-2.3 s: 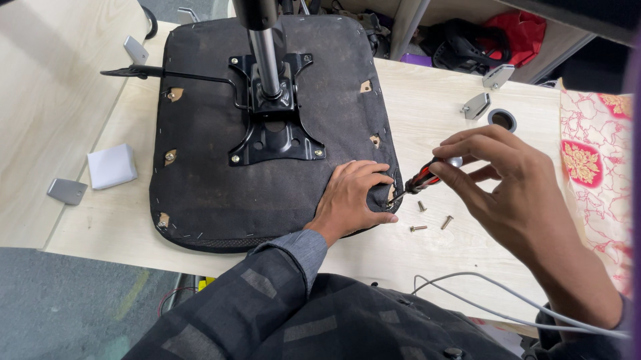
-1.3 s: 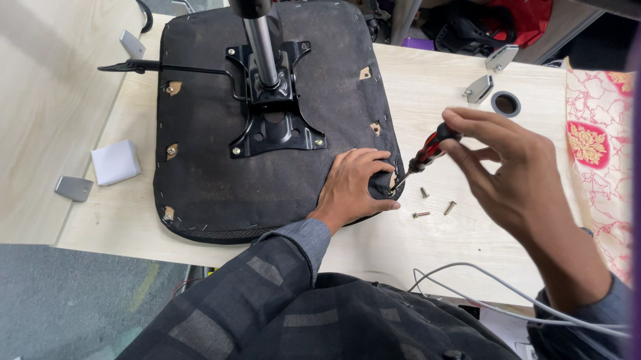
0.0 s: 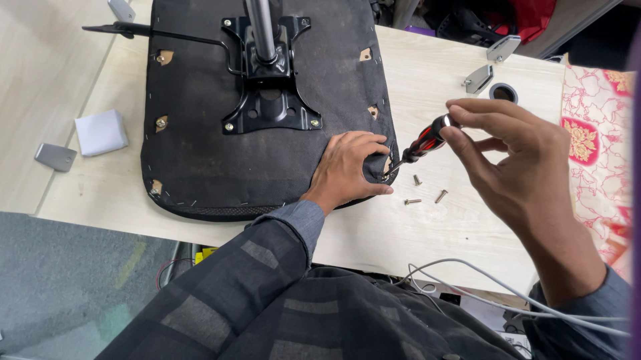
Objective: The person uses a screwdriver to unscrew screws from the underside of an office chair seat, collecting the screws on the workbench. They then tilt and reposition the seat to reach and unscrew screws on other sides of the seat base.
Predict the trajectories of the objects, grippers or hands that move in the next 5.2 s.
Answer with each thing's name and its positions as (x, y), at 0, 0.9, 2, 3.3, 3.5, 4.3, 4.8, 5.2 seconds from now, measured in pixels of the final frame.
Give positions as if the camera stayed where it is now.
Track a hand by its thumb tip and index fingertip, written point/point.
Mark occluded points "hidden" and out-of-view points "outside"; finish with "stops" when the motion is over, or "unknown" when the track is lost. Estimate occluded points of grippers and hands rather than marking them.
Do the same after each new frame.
right hand: (447, 130)/(451, 114) (431, 137)/(435, 113) (462, 131)/(441, 110) (453, 130)/(433, 114) (438, 138)/(429, 115) (443, 124)/(455, 117) (456, 139)/(445, 115) (433, 145)/(426, 122)

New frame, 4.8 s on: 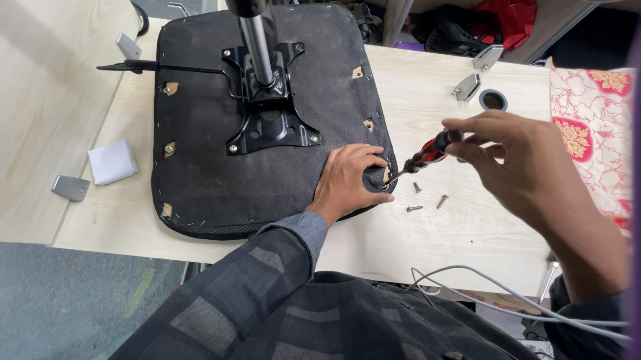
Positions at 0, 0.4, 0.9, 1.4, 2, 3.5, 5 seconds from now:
right hand: (456, 149)/(444, 127) (435, 155)/(426, 134) (428, 153)/(448, 140) (429, 171)/(425, 141) (421, 166)/(428, 151) (427, 159)/(435, 147) (421, 180)/(413, 160)

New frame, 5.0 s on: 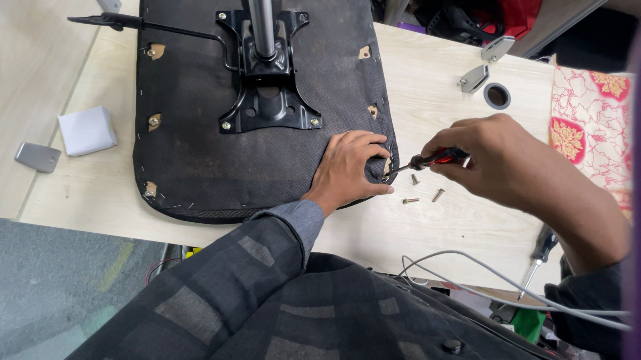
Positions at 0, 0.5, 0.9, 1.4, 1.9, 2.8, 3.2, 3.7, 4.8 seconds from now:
red and black screwdriver: (431, 159) (431, 154) (434, 155) (425, 154) (425, 156) (415, 156) (425, 152) (460, 157) (398, 146)
left hand: (389, 194)/(386, 159) (389, 193)/(385, 164) (389, 194)/(385, 167) (388, 193)/(385, 167) (389, 194)/(385, 168) (387, 194)/(383, 171) (387, 192)/(383, 166) (385, 186)/(380, 160) (297, 176)/(207, 214)
right hand: (430, 174)/(423, 152) (426, 159)/(439, 149) (424, 174)/(435, 125) (419, 167)/(424, 144) (424, 159)/(436, 152) (410, 161)/(421, 150) (420, 170)/(423, 117) (475, 146)/(481, 140) (363, 128)/(383, 140)

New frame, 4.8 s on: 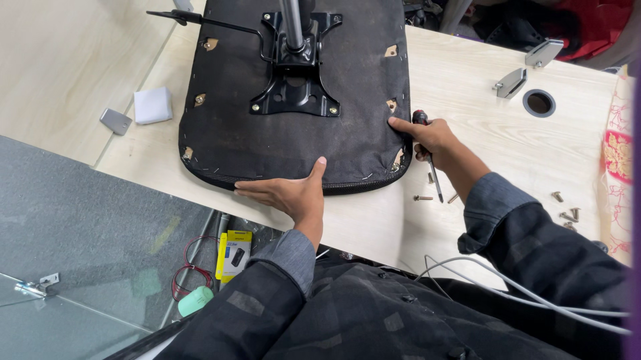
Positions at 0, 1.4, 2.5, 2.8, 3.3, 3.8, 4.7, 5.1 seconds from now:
red and black screwdriver: (426, 145) (417, 132) (418, 173) (414, 191) (431, 196) (420, 186) (391, 158) (393, 141)
metal screw: (423, 198) (423, 198) hidden hidden hidden hidden (326, 152) (333, 162)
left hand: (321, 162)/(238, 185) (327, 179)/(243, 168) (287, 170)/(251, 139) (314, 173)/(310, 160) (312, 168)/(309, 164) (317, 169)/(314, 162) (325, 158)/(324, 153) (329, 168)/(330, 159)
right hand: (392, 124)/(411, 138) (389, 102)/(397, 114) (396, 185)/(412, 188) (392, 209)/(404, 196) (418, 202)/(429, 192) (400, 189)/(402, 184) (398, 123)/(393, 118) (405, 103)/(403, 94)

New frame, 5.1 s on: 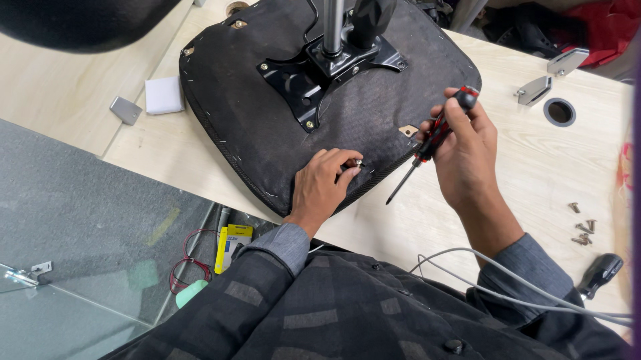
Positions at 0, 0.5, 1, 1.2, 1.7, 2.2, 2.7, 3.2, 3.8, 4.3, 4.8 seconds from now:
red and black screwdriver: (433, 142) (417, 114) (413, 122) (418, 121) (419, 119) (393, 129) (387, 131) (389, 131) (390, 134) (389, 133) (374, 131)
left hand: (357, 169)/(358, 160) (356, 172)/(355, 157) (358, 171)/(355, 164) (358, 172)/(350, 167) (360, 173)/(354, 168) (357, 175)/(350, 149) (355, 175)/(349, 153) (355, 177)/(350, 156) (361, 173)/(358, 159) (360, 173)/(361, 162) (352, 175)/(352, 164)
right hand: (451, 103)/(445, 93) (430, 93)/(436, 66) (430, 102)/(435, 79) (430, 105)/(443, 81) (427, 105)/(446, 80) (388, 124)/(399, 93) (381, 127)/(392, 96) (385, 125)/(397, 96) (384, 131)/(396, 99) (382, 132)/(399, 101) (392, 131)/(383, 76)

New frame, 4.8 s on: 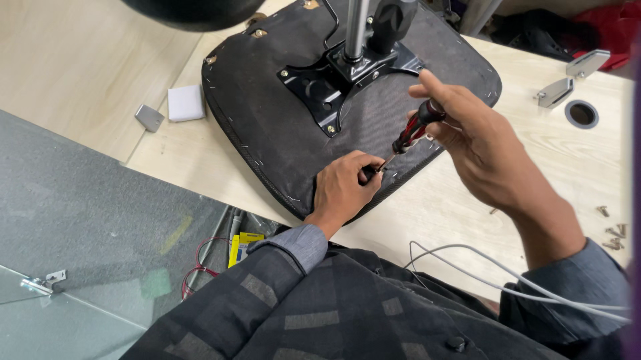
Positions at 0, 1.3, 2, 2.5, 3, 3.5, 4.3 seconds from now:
red and black screwdriver: (413, 130) (402, 135) (404, 130) (405, 133) (403, 139) (405, 142) (408, 145)
metal screw: (380, 170) (377, 174) (373, 173) (370, 173) stops
left hand: (381, 176)/(380, 165) (381, 181)/(379, 167) (392, 193)/(377, 156) stops
right hand: (432, 129)/(423, 75) (427, 127)/(418, 107) (431, 124)/(416, 97) (424, 124)/(423, 93) (419, 132)/(420, 101) (422, 140)/(439, 107) (433, 151)/(430, 124)

